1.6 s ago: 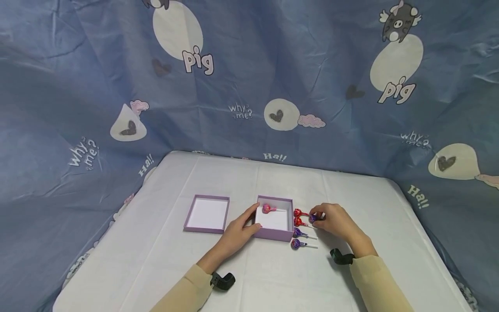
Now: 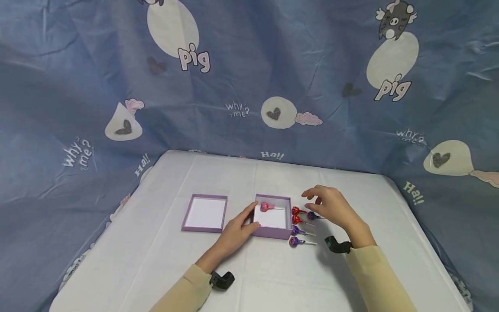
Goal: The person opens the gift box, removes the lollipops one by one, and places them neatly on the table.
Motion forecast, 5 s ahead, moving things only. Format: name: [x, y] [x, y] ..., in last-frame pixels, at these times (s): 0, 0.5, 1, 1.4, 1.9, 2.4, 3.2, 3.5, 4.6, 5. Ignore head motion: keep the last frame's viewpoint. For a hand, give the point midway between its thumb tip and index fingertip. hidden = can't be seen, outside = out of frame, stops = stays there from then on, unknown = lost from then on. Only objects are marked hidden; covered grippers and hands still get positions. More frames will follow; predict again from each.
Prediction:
right hand: [298, 202] [286, 198] [268, 203] [260, 211] [258, 211] [257, 214] [257, 215] [257, 213] [264, 204] [269, 205]

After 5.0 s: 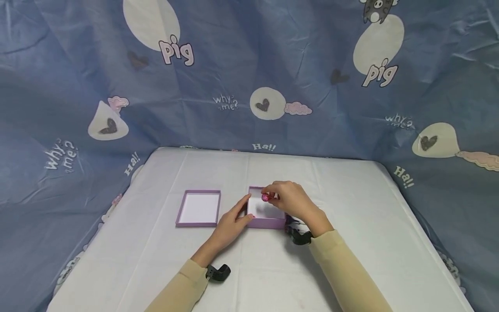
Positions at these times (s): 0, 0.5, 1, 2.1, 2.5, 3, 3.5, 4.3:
pink lollipop: [266, 197] [276, 197] [286, 198] [303, 206] [306, 212] stops
right hand: [261, 198] [271, 199] [282, 198] [298, 208] [302, 212] [302, 218] [301, 218] [302, 214]

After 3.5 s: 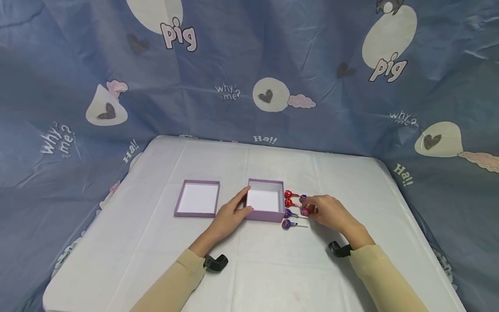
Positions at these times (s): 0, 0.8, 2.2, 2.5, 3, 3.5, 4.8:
right hand: [301, 212] [301, 208] [300, 203] [296, 201] [288, 200] [281, 198] [263, 197]

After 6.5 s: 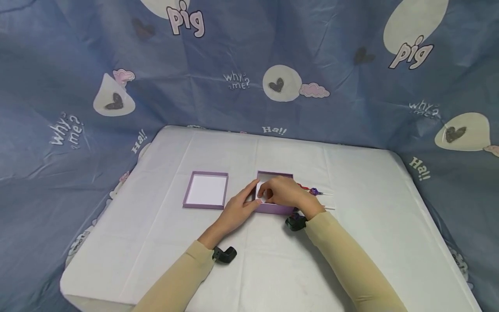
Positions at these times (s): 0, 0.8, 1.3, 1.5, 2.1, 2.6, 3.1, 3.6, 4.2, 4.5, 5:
bright pink lollipop: hidden hidden hidden hidden [264, 200] [266, 196] [269, 192] [274, 190] [282, 192] [287, 195] [300, 199]
right hand: [258, 200] [256, 200] [256, 202] [258, 202] [259, 200] [262, 195] [265, 193] [269, 191] [277, 193] [283, 195] [295, 201]

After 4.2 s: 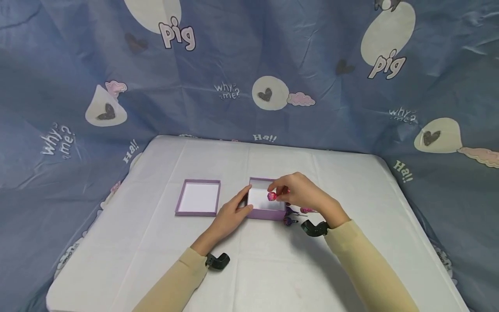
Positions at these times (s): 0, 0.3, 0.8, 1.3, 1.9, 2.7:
bright pink lollipop: [272, 196] [277, 198] [290, 202] [298, 209] [304, 216] [305, 219]
right hand: [267, 197] [273, 199] [285, 204] [295, 209] [299, 216] [301, 219]

